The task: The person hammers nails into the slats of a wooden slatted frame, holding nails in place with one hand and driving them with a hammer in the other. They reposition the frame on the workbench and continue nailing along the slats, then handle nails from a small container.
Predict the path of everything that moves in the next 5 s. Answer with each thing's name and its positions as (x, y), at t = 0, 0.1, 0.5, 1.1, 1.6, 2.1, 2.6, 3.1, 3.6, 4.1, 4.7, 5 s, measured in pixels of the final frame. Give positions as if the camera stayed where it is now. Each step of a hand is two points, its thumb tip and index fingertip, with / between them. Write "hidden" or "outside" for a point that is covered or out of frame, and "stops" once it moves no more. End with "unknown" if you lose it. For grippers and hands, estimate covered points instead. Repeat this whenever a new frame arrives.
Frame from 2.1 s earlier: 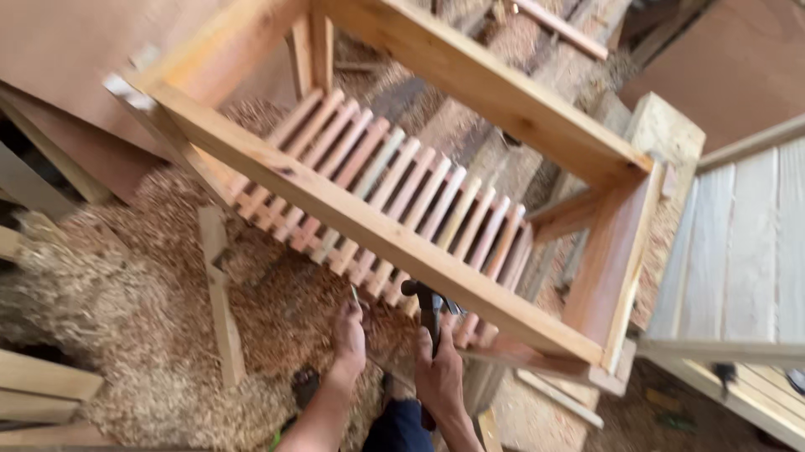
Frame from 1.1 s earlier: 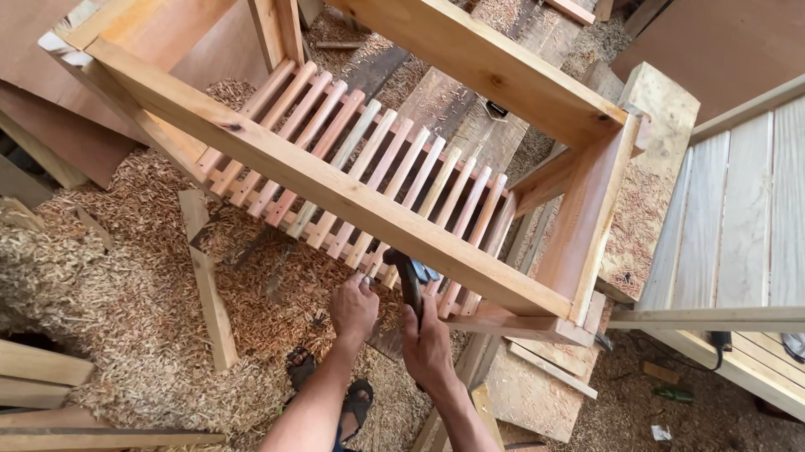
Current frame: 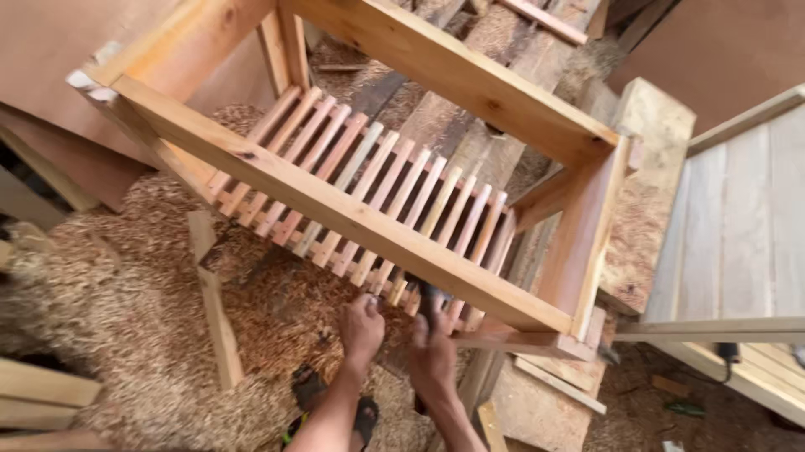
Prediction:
claw hammer with dark handle: (429, 314) (433, 322) (434, 331) (425, 313) (429, 315) (454, 344) (445, 333) (447, 332) (457, 331) (459, 340) (451, 334) (455, 330)
large steel nail: (374, 303) (383, 308) (385, 308) (387, 306) (387, 308) (401, 316) (402, 318) (403, 318) (403, 318) (418, 324) stops
left hand: (375, 302)/(376, 301) (382, 308)/(382, 305) (383, 306)/(384, 307) (387, 305)/(388, 306) (385, 306)/(388, 311) (401, 319)/(402, 325) (401, 318)/(401, 316) (401, 315)/(402, 317) (408, 322)/(410, 323) (417, 328)/(419, 335) stops
right hand: (421, 318)/(430, 305) (430, 332)/(437, 320) (430, 345)/(430, 342) (422, 324)/(417, 308) (423, 327)/(433, 302) (448, 353)/(448, 362) (439, 342)/(437, 339) (438, 332)/(443, 303) (449, 339)/(459, 311) (455, 357)/(453, 363) (448, 352)/(450, 341) (453, 352)/(455, 339)

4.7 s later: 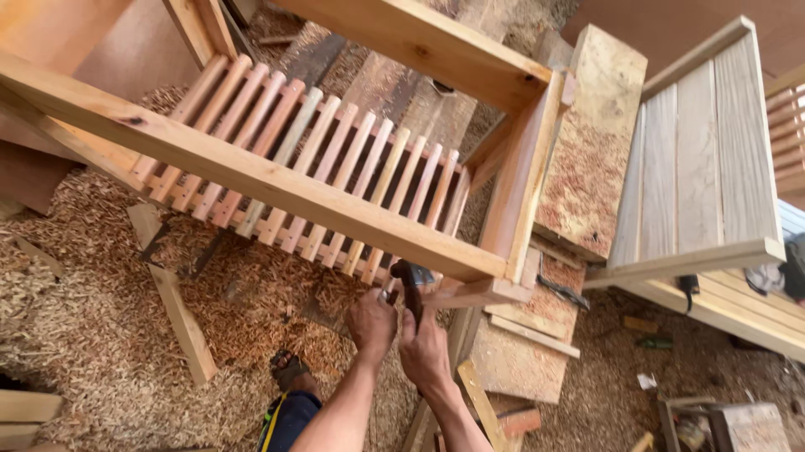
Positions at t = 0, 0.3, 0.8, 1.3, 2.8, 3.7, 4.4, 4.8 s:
claw hammer with dark handle: (413, 296) (416, 292) (407, 293) (436, 310) (442, 312) (425, 298) (418, 333) (465, 308)
large steel nail: (385, 294) (386, 294) (383, 293) (400, 298) (409, 305) (406, 298) (294, 279) (307, 272)
left hand: (382, 295)/(385, 304) (384, 292)/(388, 305) (385, 296)/(386, 303) (399, 300)/(402, 306) (408, 302)/(413, 306) (415, 290)/(419, 308) (300, 286)/(316, 289) (307, 283)/(327, 293)
right hand: (410, 315)/(412, 304) (415, 314)/(418, 301) (400, 314)/(403, 286) (432, 328)/(433, 329) (433, 323)/(434, 316) (420, 319)/(425, 315) (405, 355)/(417, 349) (444, 333)/(453, 333)

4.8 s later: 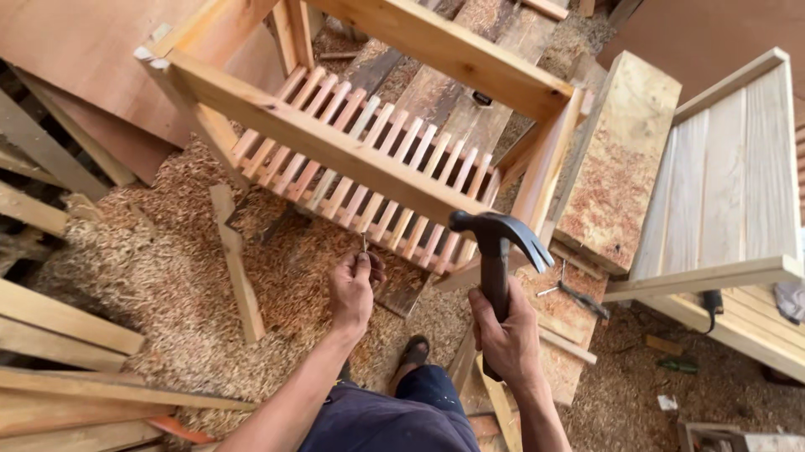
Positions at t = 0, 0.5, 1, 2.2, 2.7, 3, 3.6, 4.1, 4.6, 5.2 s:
claw hammer with dark handle: (494, 279) (510, 163) (539, 104) outside outside outside (342, 34) (315, 56) (310, 67) (308, 59)
large steel nail: (365, 245) (402, 181) (423, 170) (533, 63) (443, 81) (396, 83) hidden hidden hidden hidden
left hand: (364, 254)/(379, 264) (406, 192)/(418, 198) (433, 182)/(439, 191) (549, 70)/(553, 67) (457, 79)/(454, 78) (403, 82)/(401, 81) (301, 102)/(295, 105) (310, 89)/(304, 99) (303, 97)/(300, 104) (303, 97)/(297, 105)
right hand: (476, 297)/(483, 298) (506, 177)/(495, 180) (545, 119)/(529, 130) outside/(517, 10) outside/(482, 10) outside/(442, 13) (352, 37)/(356, 45) (329, 59)/(323, 64) (326, 68)/(323, 74) (324, 64)/(321, 70)

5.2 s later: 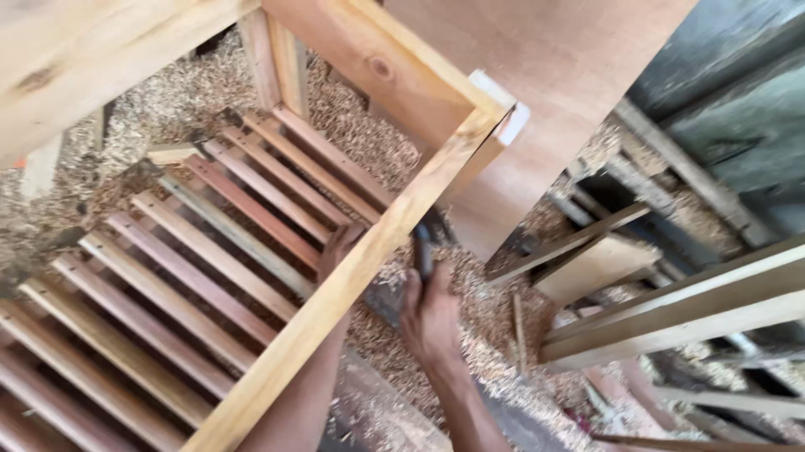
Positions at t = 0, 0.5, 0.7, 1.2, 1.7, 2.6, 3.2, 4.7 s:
claw hammer with dark handle: (424, 255) (421, 262) (438, 295) (428, 282) (409, 269) (416, 303) (410, 299) (386, 305)
left hand: (388, 247)/(376, 237) (382, 244)/(375, 236) (371, 251)/(365, 244) (378, 272)/(371, 264) (374, 264)/(367, 257) (358, 273)/(354, 267) (358, 273)/(355, 265) (324, 284)/(326, 275)
right hand: (412, 275)/(414, 274) (410, 279)/(413, 279) (428, 303)/(431, 302) (414, 295)/(419, 297) (405, 295)/(411, 294) (410, 319)/(414, 323) (399, 306)/(405, 295) (388, 320)/(391, 304)

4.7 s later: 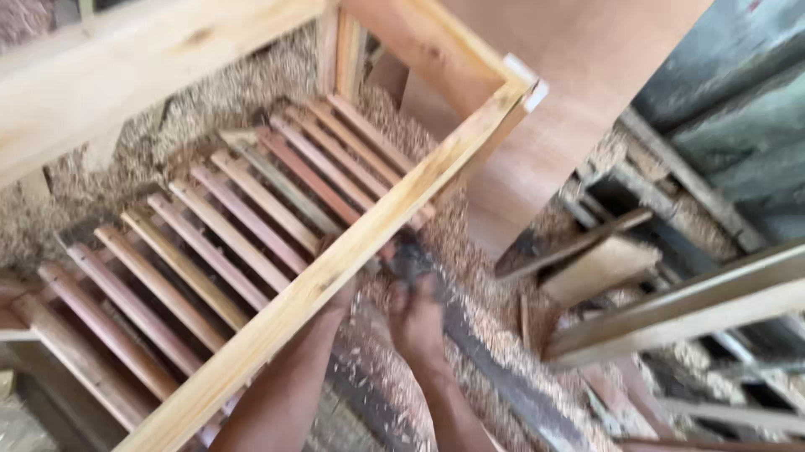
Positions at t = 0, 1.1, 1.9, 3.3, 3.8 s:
claw hammer with dark handle: (411, 266) (394, 278) (419, 276) (393, 276) (406, 320)
left hand: (360, 243)/(361, 237) (344, 253)/(356, 253) (321, 254)/(345, 246) (329, 260)/(343, 259) (314, 297)/(308, 295)
right hand: (412, 278)/(415, 267) (397, 295)/(401, 286) (409, 291)/(413, 292) (378, 300)/(385, 296) (386, 339)/(392, 327)

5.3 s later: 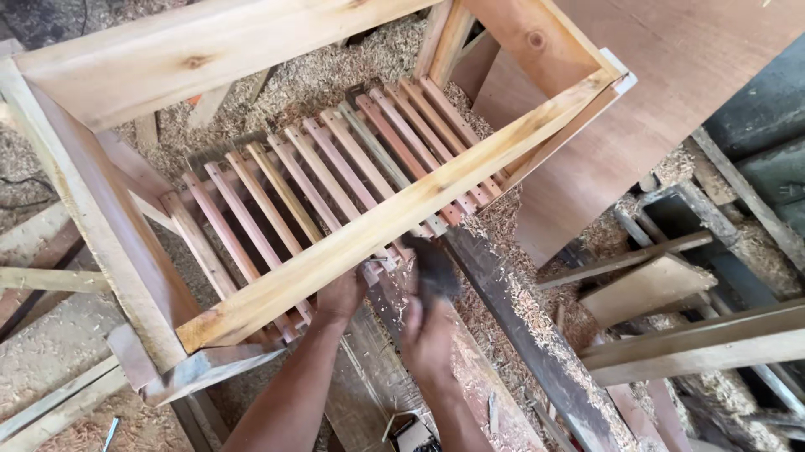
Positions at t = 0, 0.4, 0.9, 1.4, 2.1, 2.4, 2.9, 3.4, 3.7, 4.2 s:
claw hammer with dark handle: (429, 284) (409, 275) (425, 287) (395, 282) (408, 308) (410, 303) (375, 302) (396, 299) (391, 318) (359, 309)
large steel nail: (375, 261) (376, 263) (358, 273) (355, 275) (344, 286) (342, 286) (339, 291) (330, 299) (325, 305) (326, 304)
left hand: (372, 256)/(369, 242) (371, 260)/(370, 240) (357, 268)/(355, 246) (355, 266)/(357, 252) (332, 292)/(335, 279) (326, 292)/(335, 279) (328, 294)/(328, 273) (323, 298)/(323, 292) (317, 313)/(320, 300) (318, 313)/(320, 300)
right hand: (416, 292)/(423, 283) (405, 297)/(418, 287) (413, 294)/(412, 295) (391, 302)/(399, 295) (401, 321)/(400, 328) (392, 318)/(396, 320) (380, 313)/(381, 305) (384, 312)/(387, 308) (385, 331)/(389, 331) (359, 323)/(373, 311)

